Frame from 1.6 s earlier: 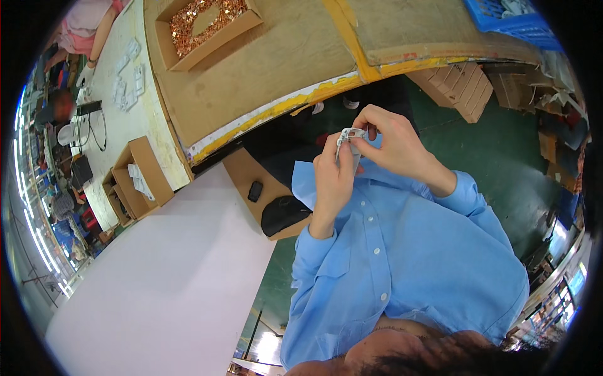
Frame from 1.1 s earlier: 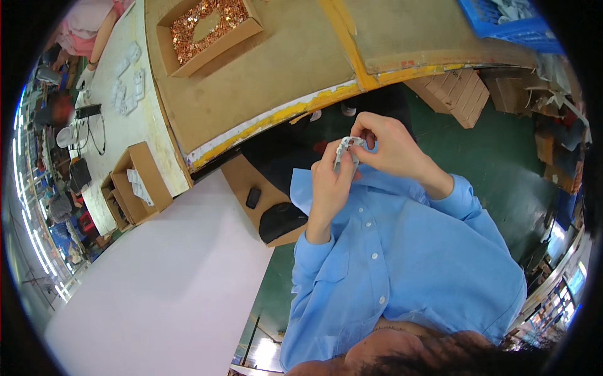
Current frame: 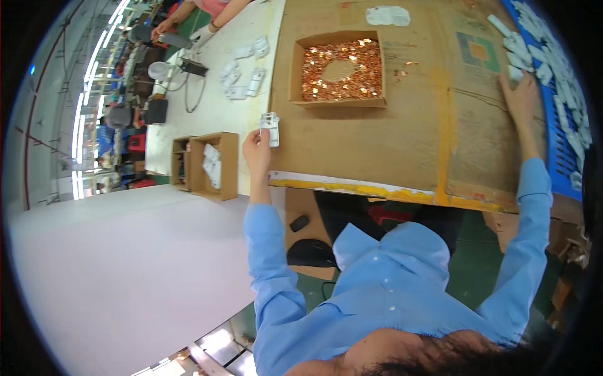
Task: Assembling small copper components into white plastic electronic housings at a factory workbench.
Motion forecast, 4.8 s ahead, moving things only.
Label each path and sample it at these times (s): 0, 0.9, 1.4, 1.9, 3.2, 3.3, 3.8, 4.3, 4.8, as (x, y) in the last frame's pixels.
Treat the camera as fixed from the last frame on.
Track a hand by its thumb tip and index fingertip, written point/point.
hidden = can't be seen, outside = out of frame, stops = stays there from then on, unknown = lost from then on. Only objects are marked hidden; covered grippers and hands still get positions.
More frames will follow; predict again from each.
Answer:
white plastic housing: (270, 130) (232, 90) stops
white plastic housing: (515, 73) (518, 75) (445, 107) (331, 192) (321, 204) (323, 205) (327, 205) (328, 209) (377, 227)
left hand: (265, 129)/(264, 131) (286, 133)/(277, 125) (379, 198)/(377, 186) (322, 195)/(326, 189) (316, 198)/(322, 192) (318, 199)/(324, 194) (321, 199)/(328, 193) (321, 202)/(329, 194) (379, 224)/(384, 211)
right hand: (503, 74)/(524, 69) (512, 77)/(525, 73) (453, 104)/(460, 104) (349, 183)/(354, 178) (355, 69)/(356, 65) (355, 71)/(355, 68) (359, 71)/(361, 69) (348, 61)/(349, 58) (385, 227)/(383, 218)

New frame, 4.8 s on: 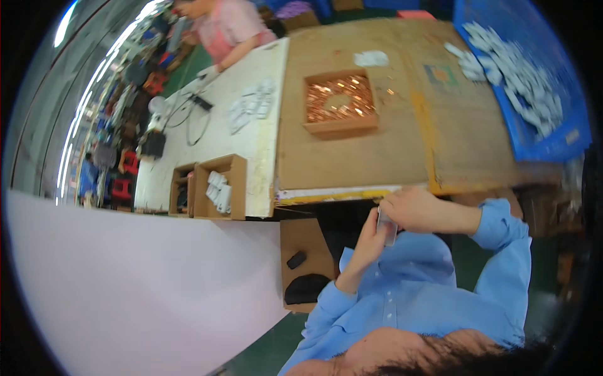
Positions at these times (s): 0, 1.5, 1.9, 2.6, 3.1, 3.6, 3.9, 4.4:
white plastic housing: (387, 225) (462, 227) (455, 224) (457, 248) (449, 256) (450, 269) (449, 277) (448, 274)
left hand: (389, 220)/(390, 210) (454, 229)/(454, 232) (455, 223)/(454, 224) (448, 244)/(449, 244) (446, 249)/(446, 251) (442, 259)/(442, 258) stops
right hand: (396, 219)/(393, 210) (463, 224)/(465, 214) (458, 221)/(462, 211) (455, 241)/(459, 234) (451, 247)/(456, 241) (449, 259)/(455, 256) (448, 264)/(455, 259) (450, 264)/(455, 258)

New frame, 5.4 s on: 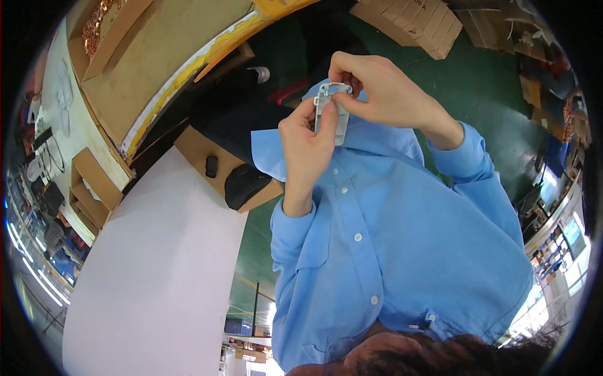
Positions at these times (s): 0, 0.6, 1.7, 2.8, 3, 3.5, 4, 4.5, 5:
white plastic housing: (332, 111) (339, 119) (103, 125) (71, 125) stops
white plastic housing: hidden hidden hidden outside (208, 90) (210, 133) (205, 123) (209, 121) (241, 91)
left hand: (333, 104)/(333, 100) (340, 112)/(341, 106) (106, 129)/(112, 134) (183, 92)/(159, 90) (222, 82)/(219, 72) (205, 132)/(205, 116) (201, 121)/(201, 109) (206, 118)/(205, 106) (249, 84)/(223, 69)
right hand: (340, 98)/(343, 83) (347, 107)/(352, 91) outside unknown

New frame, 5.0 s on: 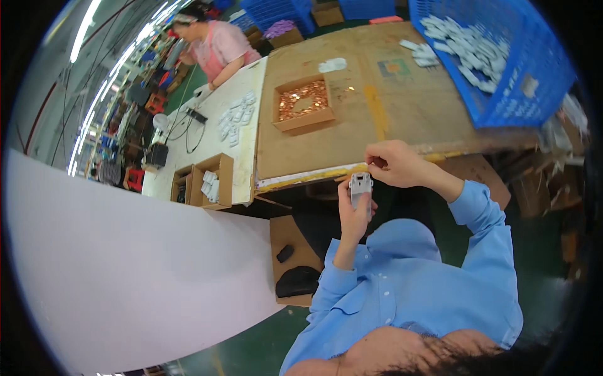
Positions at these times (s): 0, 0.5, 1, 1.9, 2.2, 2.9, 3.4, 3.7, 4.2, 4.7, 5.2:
white plastic housing: (361, 195) (377, 195) (374, 185) (376, 183) (374, 180) (374, 187) (376, 194) (365, 197) (294, 190) (225, 149) (238, 136)
small copper contact: (368, 165) (377, 188) (373, 180) (375, 181) hidden hidden hidden hidden hidden hidden hidden
left hand: (367, 193)/(358, 180) (379, 206)/(374, 177) (376, 196)/(376, 175) (371, 189)/(377, 182) (370, 187)/(373, 181) (373, 192)/(376, 189) (381, 200)/(382, 192) (371, 208)/(365, 192) (292, 188)/(281, 180) (235, 149)/(219, 150) (311, 174)/(302, 163)
right hand: (371, 168)/(376, 164) (382, 192)/(384, 188) (380, 184)/(382, 177) (385, 175)/(390, 170) (382, 177)/(385, 169) (384, 187)/(383, 179) (385, 192)/(387, 184) (373, 192)/(375, 186) (352, 173)/(354, 174) (395, 132)/(400, 131) (419, 87)/(423, 86)

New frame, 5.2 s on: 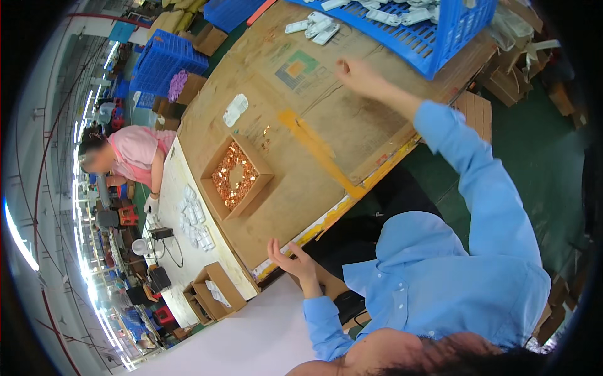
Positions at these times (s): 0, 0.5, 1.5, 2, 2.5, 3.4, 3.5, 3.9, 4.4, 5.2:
white plastic housing: (326, 35) (324, 42) (308, 268) (335, 249) (344, 233) (320, 265) (314, 273) (336, 268) (340, 265) (346, 263)
small copper contact: hidden hidden hidden hidden hidden hidden (320, 246) (345, 252) (343, 249) hidden
left hand: (290, 242)/(275, 240) (323, 253)/(314, 247) (309, 256)/(315, 246) (339, 233)/(346, 225) (347, 218)/(351, 210) (318, 244)/(329, 234) (316, 252)/(324, 242) (336, 250)/(342, 243) (351, 263)/(343, 240) (353, 251)/(355, 242)
right hand: (337, 73)/(339, 66) (326, 49)/(330, 43) (259, 209)/(258, 204) (241, 147)/(242, 146) (246, 147)/(248, 144) (312, 232)/(311, 228) (327, 242)/(328, 237) (353, 249)/(354, 246) (351, 250)/(352, 247) (358, 247)/(361, 233)

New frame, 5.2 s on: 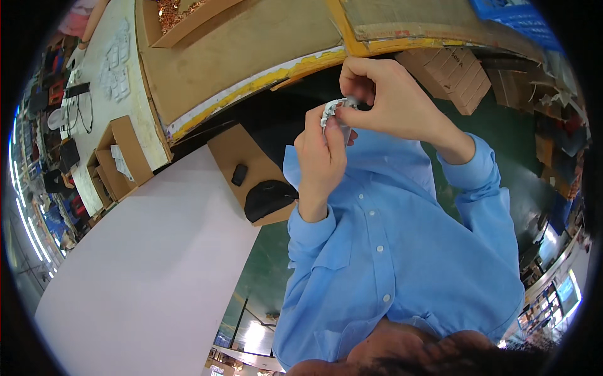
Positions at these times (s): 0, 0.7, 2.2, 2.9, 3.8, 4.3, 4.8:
white plastic housing: (336, 120) (339, 116) (341, 116) (339, 112) (134, 106) (129, 99) (129, 99)
left hand: (330, 117)/(336, 106) (339, 114)/(343, 109) (338, 114)/(341, 106) (341, 112)/(341, 102) (147, 101)/(130, 112) (277, 107)/(267, 98) (272, 87)/(267, 74)
right hand: (346, 110)/(358, 94) (354, 111)/(362, 97) (348, 109)/(358, 96) (352, 106)/(361, 93) (353, 9)/(355, 5) outside outside

